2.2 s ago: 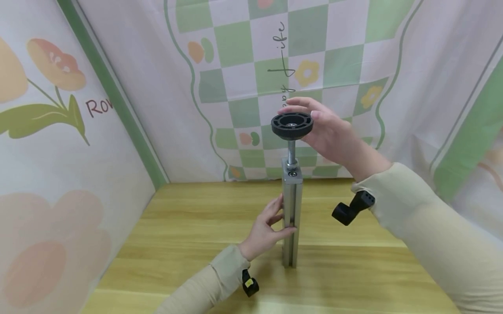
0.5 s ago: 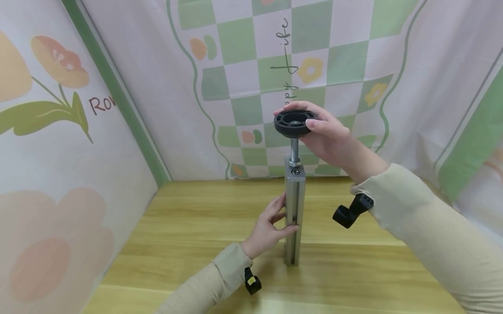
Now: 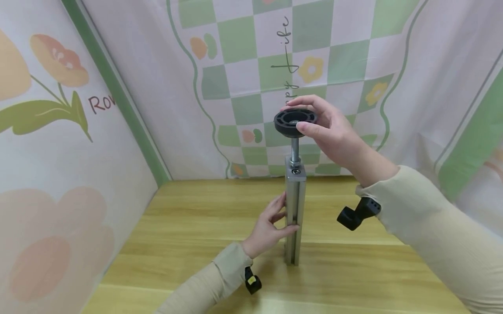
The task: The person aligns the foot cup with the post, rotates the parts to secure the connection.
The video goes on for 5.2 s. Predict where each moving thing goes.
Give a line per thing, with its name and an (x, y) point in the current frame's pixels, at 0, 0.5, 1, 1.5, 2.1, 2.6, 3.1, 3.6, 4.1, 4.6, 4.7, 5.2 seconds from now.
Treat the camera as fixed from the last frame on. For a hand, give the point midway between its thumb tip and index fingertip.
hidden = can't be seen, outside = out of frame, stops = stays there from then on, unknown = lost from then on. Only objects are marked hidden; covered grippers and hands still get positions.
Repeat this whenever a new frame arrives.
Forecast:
right hand: (303, 116) (299, 117) (296, 121) (297, 119) (311, 103) (307, 109) (305, 113) (306, 115) (303, 115) (296, 115) stops

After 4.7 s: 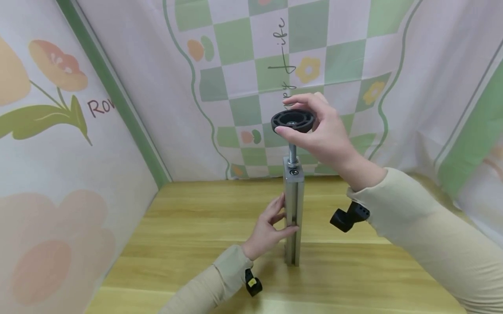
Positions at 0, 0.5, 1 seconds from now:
right hand: (291, 116) (294, 118) (301, 103)

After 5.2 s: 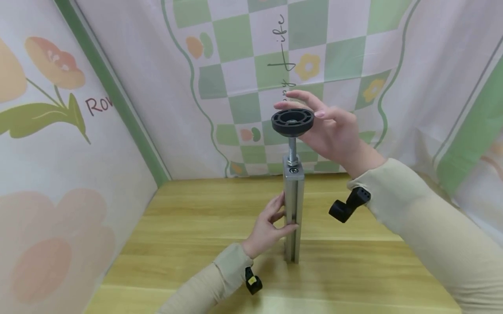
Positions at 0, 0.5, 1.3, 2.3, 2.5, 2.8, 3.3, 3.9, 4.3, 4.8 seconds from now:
right hand: (308, 105) (307, 111) (305, 112) (298, 116) (302, 111) (306, 105) (306, 110) (305, 113) (305, 112) (299, 117)

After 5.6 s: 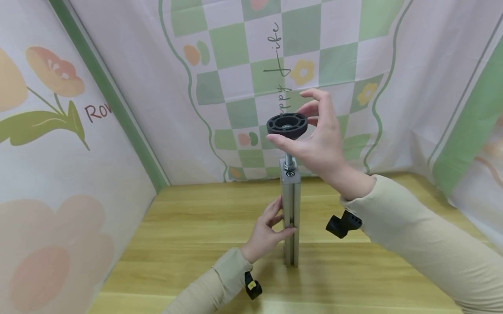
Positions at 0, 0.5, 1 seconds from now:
right hand: (296, 115) (301, 105) (297, 107)

